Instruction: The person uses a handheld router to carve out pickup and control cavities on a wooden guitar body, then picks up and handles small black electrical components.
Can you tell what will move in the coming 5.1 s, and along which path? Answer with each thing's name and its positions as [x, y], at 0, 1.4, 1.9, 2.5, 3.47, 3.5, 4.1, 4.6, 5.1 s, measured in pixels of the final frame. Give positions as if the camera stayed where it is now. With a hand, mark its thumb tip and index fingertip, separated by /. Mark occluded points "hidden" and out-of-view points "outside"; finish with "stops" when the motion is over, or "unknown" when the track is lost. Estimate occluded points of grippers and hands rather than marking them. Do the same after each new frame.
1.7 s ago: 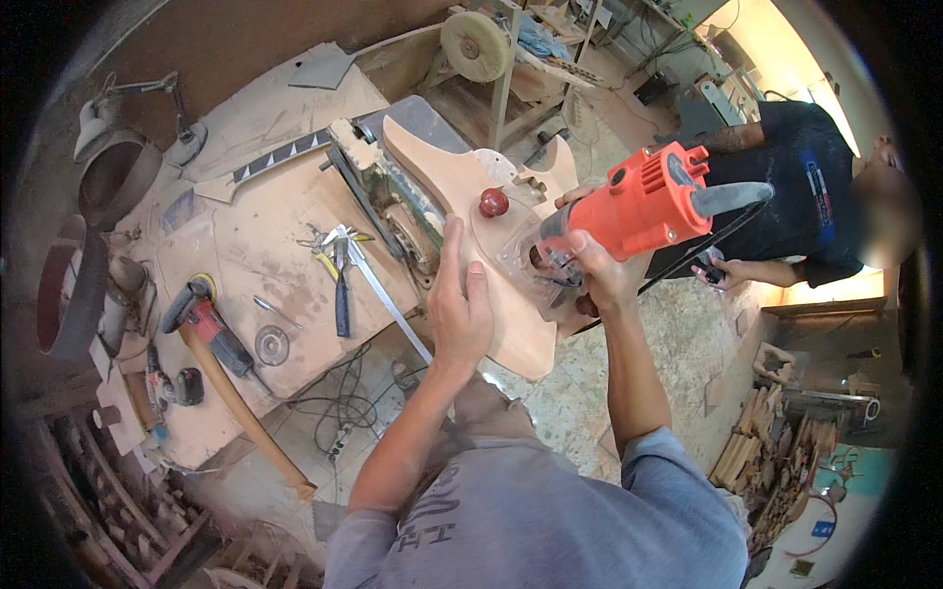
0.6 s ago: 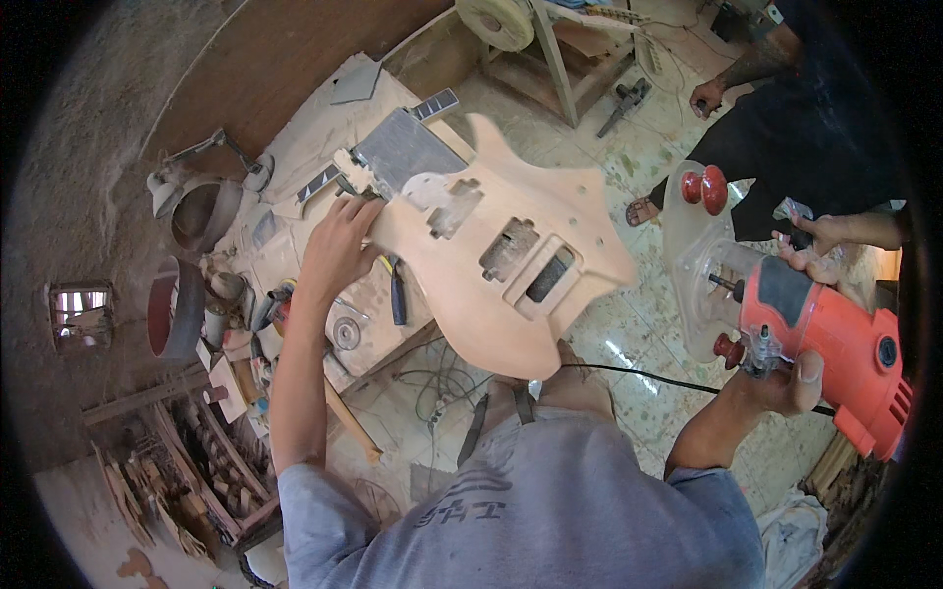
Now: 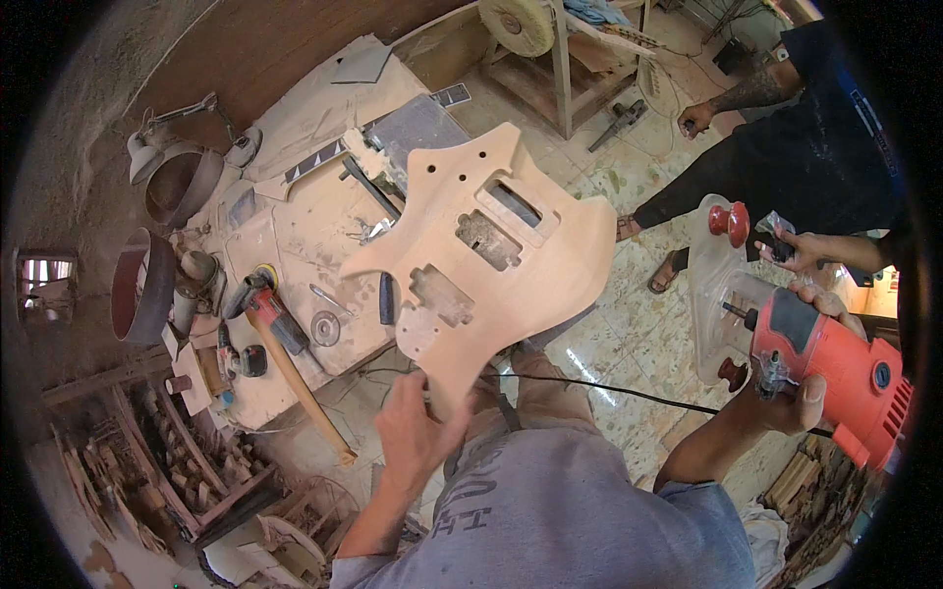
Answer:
orange handheld router: [819, 353] [818, 262] [555, 146] [556, 153] [572, 146] stops
wooden guitar body: [486, 253] [501, 254] [496, 258] [505, 261] [510, 255] stops
left hand: [470, 400]/[426, 377] [441, 203]/[417, 167] [443, 203]/[428, 145] [486, 219]/[453, 147] [494, 213]/[465, 148] stops
right hand: [816, 381]/[837, 301] [756, 252]/[807, 173] [475, 187]/[521, 101] [494, 193]/[523, 131] [511, 178]/[539, 134] [513, 178]/[540, 136] [512, 183]/[541, 134] [507, 185]/[544, 116] [509, 184]/[541, 131]

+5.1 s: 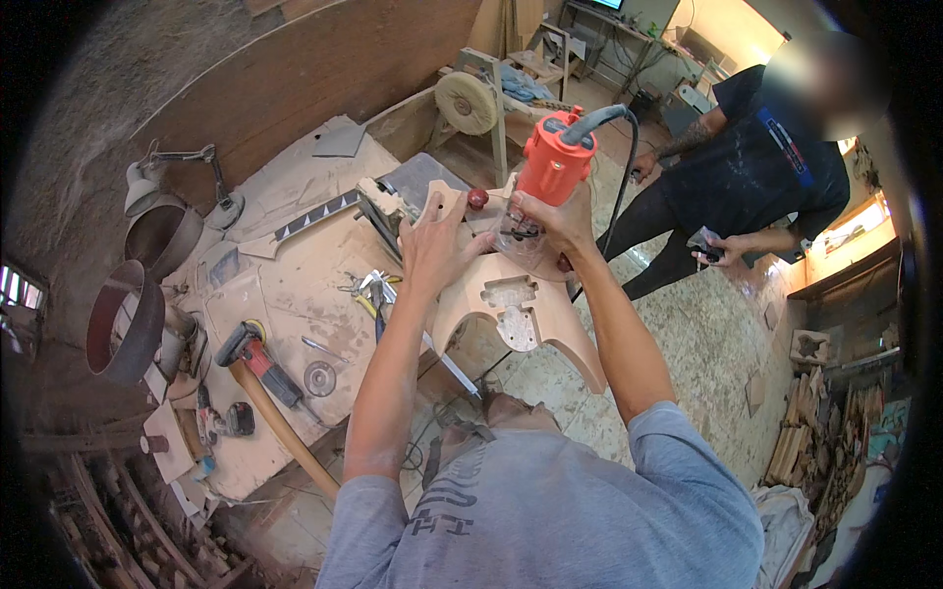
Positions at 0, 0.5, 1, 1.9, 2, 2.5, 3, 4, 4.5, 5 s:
left hand: [493, 239]/[463, 192] [490, 241]/[461, 194] [486, 240]/[460, 193] [481, 240]/[455, 194] [479, 239]/[454, 194] [481, 240]/[457, 194] [483, 241]/[459, 194] [469, 238]/[457, 198] [468, 240]/[462, 205] [461, 233]/[462, 207]
right hand: [514, 199]/[526, 168] [511, 199]/[526, 160] [507, 200]/[522, 168] [501, 201]/[522, 163] [501, 200]/[522, 161] [502, 201]/[523, 160] [504, 201]/[523, 165] [494, 204]/[517, 171] [501, 209]/[518, 175] [504, 211]/[522, 169]

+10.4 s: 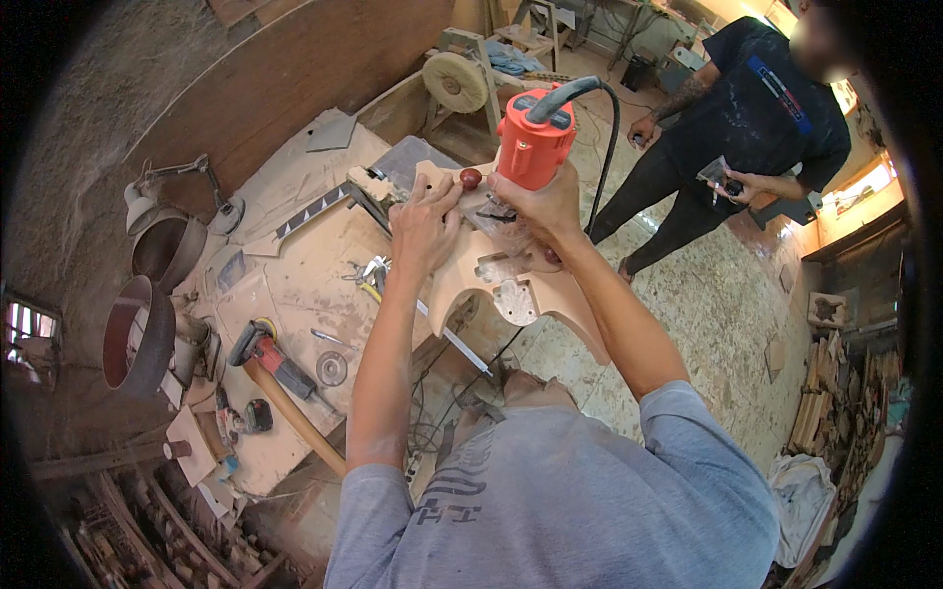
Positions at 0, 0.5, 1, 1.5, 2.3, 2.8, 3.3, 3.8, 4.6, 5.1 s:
orange handheld router: [532, 150] [534, 143] [707, 163] [719, 198] [760, 203] [746, 200] [729, 178] [724, 162] [552, 179] [550, 176]
wooden guitar body: [498, 246] [497, 243] [488, 241] [484, 252] [487, 258] [534, 253] [538, 250] [534, 250] [522, 252] [521, 252]
left hand: [453, 211]/[459, 185] [426, 198]/[427, 170] [444, 192]/[437, 160] [441, 201]/[428, 187] [438, 257]/[394, 279] [519, 298]/[529, 333] [498, 267]/[458, 226] [514, 287]/[456, 256] [489, 238]/[461, 214] [485, 236]/[466, 221]
right hand: [486, 182]/[512, 142] [494, 169]/[516, 128] [675, 149]/[695, 119] [713, 196]/[713, 164] [757, 200]/[755, 156] [731, 194]/[743, 151] [693, 175]/[720, 133] [673, 162]/[696, 126] [508, 209]/[528, 164] [508, 207]/[527, 166]

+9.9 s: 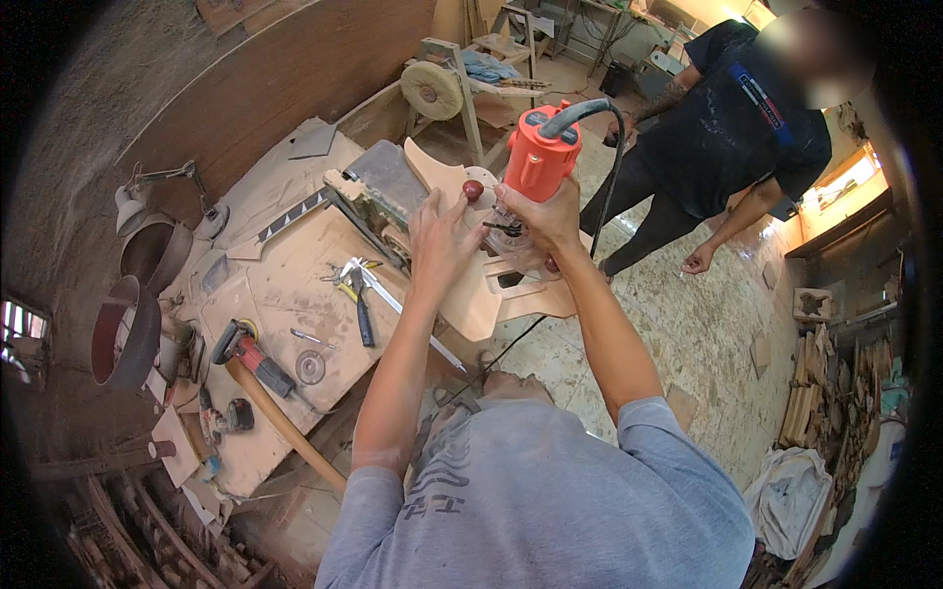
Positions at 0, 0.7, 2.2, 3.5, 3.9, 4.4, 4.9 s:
orange handheld router: [538, 163] [553, 163] [555, 165] stops
left hand: [484, 232]/[465, 195] [497, 231]/[480, 196] [500, 231]/[483, 201] stops
right hand: [494, 192]/[513, 166] [513, 188]/[528, 159] [514, 190]/[531, 155] [517, 190]/[538, 157] [514, 187]/[534, 148] [513, 191]/[535, 151] [513, 194]/[535, 158]

